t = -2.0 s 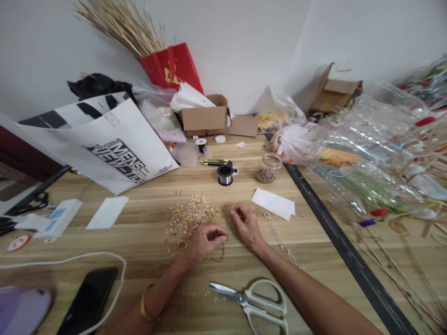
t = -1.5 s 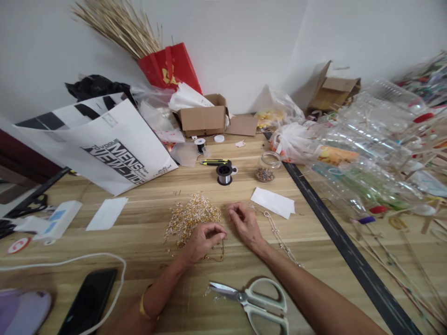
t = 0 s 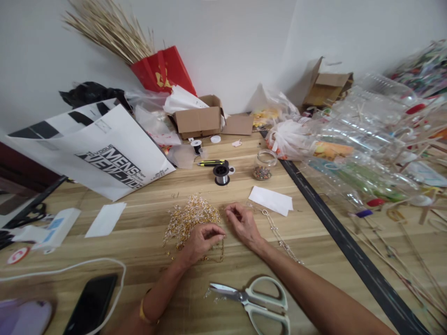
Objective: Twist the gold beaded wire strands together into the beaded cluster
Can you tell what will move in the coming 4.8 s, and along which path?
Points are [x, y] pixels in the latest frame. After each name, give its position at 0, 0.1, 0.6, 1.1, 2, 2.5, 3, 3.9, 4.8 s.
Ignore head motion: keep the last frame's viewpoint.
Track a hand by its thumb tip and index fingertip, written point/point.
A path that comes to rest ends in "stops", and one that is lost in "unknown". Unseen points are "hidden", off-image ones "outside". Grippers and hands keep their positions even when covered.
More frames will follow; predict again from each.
left hand: [224, 238]/[225, 238] [224, 238]/[225, 238] [224, 240]/[226, 237] [223, 236]/[227, 233] [215, 221]/[219, 221] [220, 223]/[222, 226] [221, 224]/[221, 229] [216, 220]/[218, 223] [213, 219]/[214, 221]
right hand: [228, 212]/[226, 214] [228, 212]/[226, 214] [229, 212]/[226, 214] [228, 212]/[226, 213] [229, 211]/[227, 214] [228, 211]/[227, 215] [228, 211]/[227, 215] [225, 215]/[223, 217] [222, 224]/[220, 227]

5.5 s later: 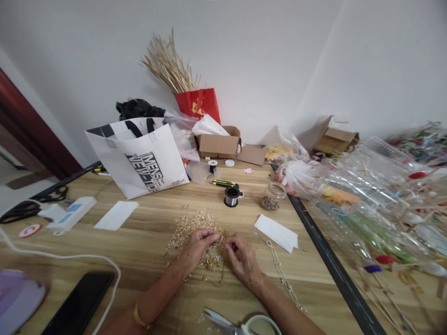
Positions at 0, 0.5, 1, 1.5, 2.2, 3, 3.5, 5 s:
left hand: [221, 236]/[220, 241] [220, 236]/[220, 239] [221, 237]/[221, 239] [220, 237]/[221, 240] [224, 240]/[223, 244] [224, 241]/[223, 245] [224, 241]/[222, 246] [225, 246]/[225, 246]
right hand: [228, 245]/[225, 249] [228, 246]/[224, 249] [227, 246]/[224, 248] [227, 246]/[224, 249] [227, 246]/[223, 248] [232, 241]/[227, 244] [225, 246]/[224, 246] [232, 235]/[230, 238]

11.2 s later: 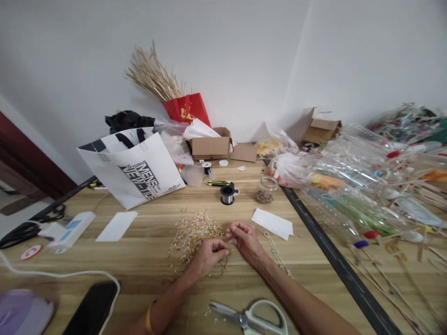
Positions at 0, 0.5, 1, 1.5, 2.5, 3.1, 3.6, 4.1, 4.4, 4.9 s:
left hand: [232, 252]/[229, 254] [229, 245]/[225, 249] [222, 236]/[222, 240] [223, 237]/[223, 241] [229, 245]/[226, 246] [228, 243]/[225, 248] [226, 240]/[222, 245] [227, 243]/[224, 247] stops
right hand: [233, 227]/[233, 229] [228, 231]/[229, 235] [223, 240]/[222, 243] [221, 246]/[220, 248] [223, 238]/[225, 242] [224, 239]/[224, 240] [224, 240]/[226, 241] [224, 241]/[224, 238] [224, 244]/[223, 241] [224, 241]/[226, 243]

